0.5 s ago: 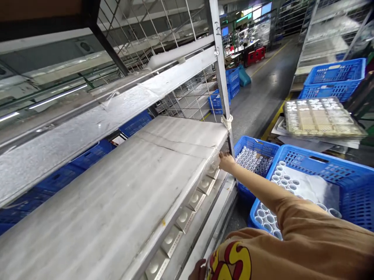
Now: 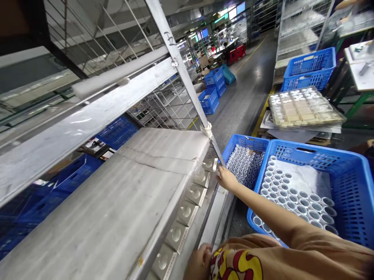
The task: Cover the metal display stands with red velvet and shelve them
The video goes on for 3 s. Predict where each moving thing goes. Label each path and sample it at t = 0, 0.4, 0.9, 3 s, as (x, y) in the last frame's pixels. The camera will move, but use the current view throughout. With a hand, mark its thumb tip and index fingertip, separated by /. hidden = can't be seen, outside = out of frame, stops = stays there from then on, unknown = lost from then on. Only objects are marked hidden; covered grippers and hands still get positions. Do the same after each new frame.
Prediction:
right hand: (217, 177)/(216, 171) (212, 168)/(215, 168) (211, 169)/(214, 170) unknown

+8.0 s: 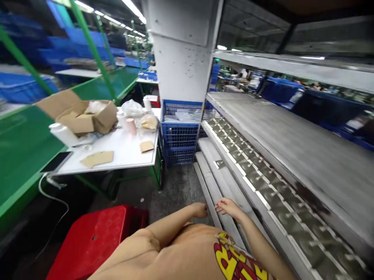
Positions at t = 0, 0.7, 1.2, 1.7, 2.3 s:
metal display stand: (219, 164) hidden hidden (221, 187) outside
left hand: (211, 217)/(209, 213) (209, 174)/(210, 177) unknown

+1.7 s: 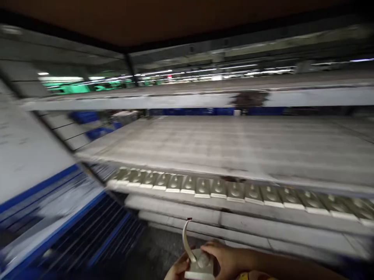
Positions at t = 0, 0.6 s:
metal display stand: (200, 262) outside
left hand: (200, 254)/(200, 242) (365, 242)/(346, 225)
right hand: outside/(206, 246) outside

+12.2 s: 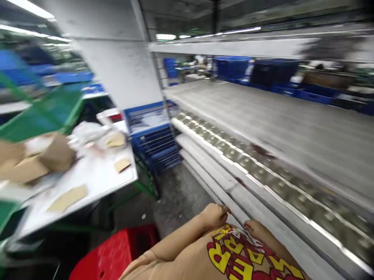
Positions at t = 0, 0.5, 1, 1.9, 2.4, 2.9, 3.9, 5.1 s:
red velvet sheet with tan backing: hidden hidden hidden hidden hidden hidden (103, 166) (111, 177)
left hand: (225, 216)/(231, 214) (146, 227)/(144, 224) (115, 226)/(118, 222) (72, 199)/(78, 198) (18, 224)/(31, 218) unknown

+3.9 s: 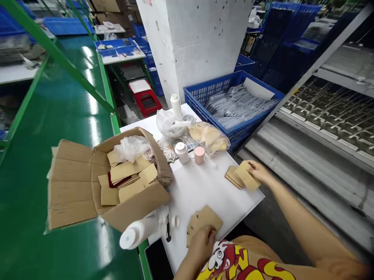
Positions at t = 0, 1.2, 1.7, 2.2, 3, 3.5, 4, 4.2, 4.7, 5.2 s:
red velvet sheet with tan backing: (248, 175) (243, 185) (254, 182) outside (232, 272) (226, 270) outside (223, 279) (223, 272) (226, 275)
red velvet sheet with tan backing: hidden hidden (272, 243) (272, 243) (243, 181) (251, 220) stops
left hand: (212, 236)/(216, 232) outside outside outside (240, 270)/(233, 265) (235, 269)/(232, 265) outside (234, 275)/(229, 276) (233, 271)/(231, 269) (234, 270)/(227, 259)
right hand: (247, 168)/(241, 163) (245, 188)/(247, 188) (262, 187)/(259, 182) outside (246, 175)/(246, 167) (240, 267)/(239, 272) (239, 278)/outside (235, 271)/outside (233, 269)/(235, 276) (234, 270)/(237, 274)

